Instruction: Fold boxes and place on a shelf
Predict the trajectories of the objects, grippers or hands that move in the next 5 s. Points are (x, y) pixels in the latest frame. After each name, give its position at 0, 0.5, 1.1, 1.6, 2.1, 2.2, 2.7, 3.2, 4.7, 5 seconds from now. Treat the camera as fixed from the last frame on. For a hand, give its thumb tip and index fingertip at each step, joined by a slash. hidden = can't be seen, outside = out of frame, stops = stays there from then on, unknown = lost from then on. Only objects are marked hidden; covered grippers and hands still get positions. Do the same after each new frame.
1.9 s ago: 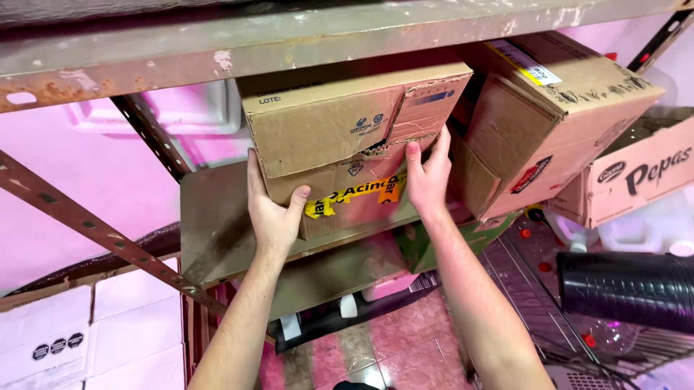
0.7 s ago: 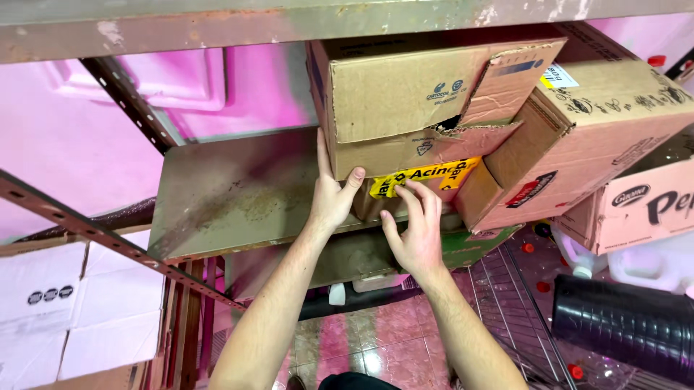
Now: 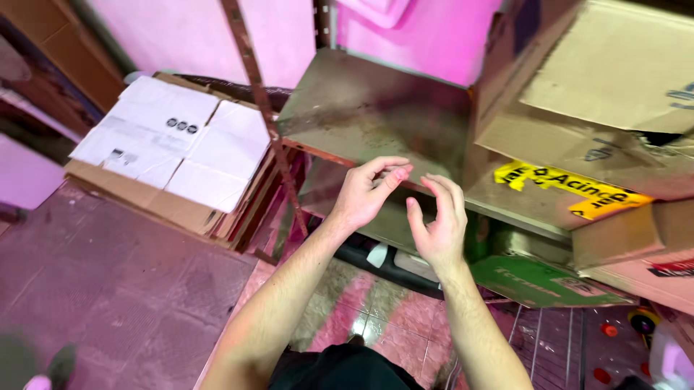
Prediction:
white cardboard box with black octagon labels: (173, 141) (173, 141) (173, 141) (173, 141) (173, 141) (173, 141) (173, 141) (192, 134) (171, 128) (191, 142)
left hand: (403, 172)/(409, 160) (235, 189)/(245, 189) (390, 191)/(398, 193) (205, 185)/(212, 186) (128, 207)/(135, 208) (132, 200)/(137, 199) (158, 197)/(160, 170) (147, 181)/(168, 169) (157, 93)/(162, 96) (190, 104)/(194, 107)
right hand: (409, 198)/(422, 180) (252, 206)/(253, 189) (419, 204)/(425, 192) (233, 193)/(231, 187) (182, 202)/(186, 187) (182, 203)/(191, 177) (202, 192)/(208, 178) (222, 144)/(219, 132) (158, 168)/(185, 153) (168, 177)/(180, 176)

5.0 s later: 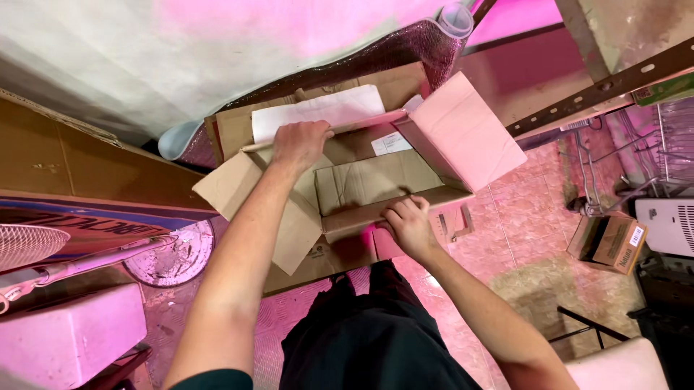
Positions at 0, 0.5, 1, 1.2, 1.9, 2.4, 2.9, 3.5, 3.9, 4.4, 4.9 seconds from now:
white cardboard box with black octagon labels: (363, 173) (340, 169) (341, 172) (345, 172) (347, 170) (336, 168) (350, 163) (355, 165) (360, 166) (361, 170) (367, 176)
left hand: (326, 135)/(323, 135) (330, 160)/(324, 140) (315, 249)/(297, 225) (303, 250)/(286, 219) (300, 231)/(274, 219) (298, 239)/(264, 226) (313, 246)/(325, 233) (335, 229)/(338, 218) (427, 150)/(423, 148) (452, 170)/(479, 157) (411, 163)/(423, 174)
right hand: (375, 224)/(382, 214) (348, 204)/(354, 180) (370, 125)/(375, 92) (369, 121)/(375, 94) (372, 110)/(373, 96) (369, 137)/(378, 94) (368, 131)/(377, 95) (359, 146)/(372, 121) (344, 222)/(358, 173) (346, 217)/(357, 173) (371, 205)/(374, 211)

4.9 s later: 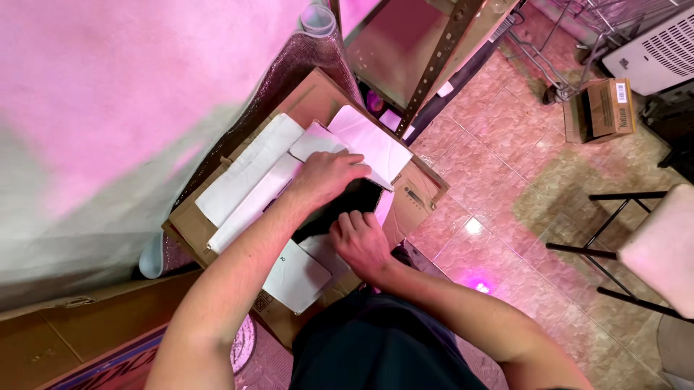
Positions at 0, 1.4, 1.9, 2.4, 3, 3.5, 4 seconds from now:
white cardboard box with black octagon labels: (314, 206) (300, 217) (279, 201) (291, 201) (294, 194) (282, 201) (264, 192)
left hand: (350, 170)/(366, 173) (247, 277)/(224, 268) (256, 283)/(220, 273) (250, 294)/(260, 279) (342, 256)/(310, 222) (282, 302)/(273, 274) (263, 269)/(246, 279)
right hand: (336, 227)/(342, 230) (365, 158)/(360, 143) (348, 180)/(346, 138) (375, 145)/(374, 132) (321, 178)/(311, 170) (283, 139)/(253, 115) (271, 120)/(239, 99)

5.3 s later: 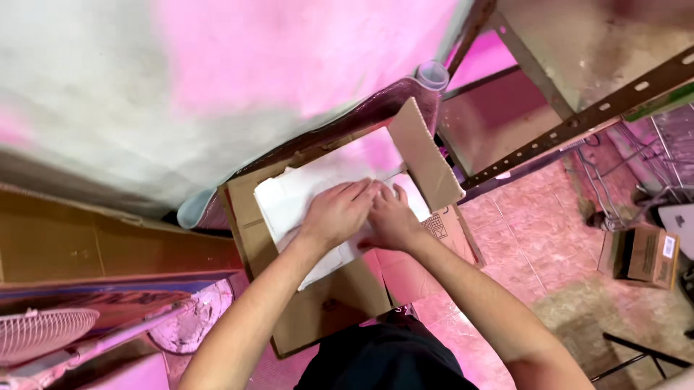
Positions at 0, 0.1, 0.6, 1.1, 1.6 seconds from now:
white cardboard box with black octagon labels: (347, 200) (347, 202) (348, 209) (346, 211) (342, 213)
left hand: (370, 200)/(378, 187) (405, 178)/(422, 165) (398, 181)/(404, 186) (369, 204)/(396, 198) (306, 234)/(274, 211)
right hand: (361, 240)/(360, 200) (362, 252)/(361, 208) (363, 222)/(367, 220) (378, 246)/(380, 235) (391, 194)/(417, 166)

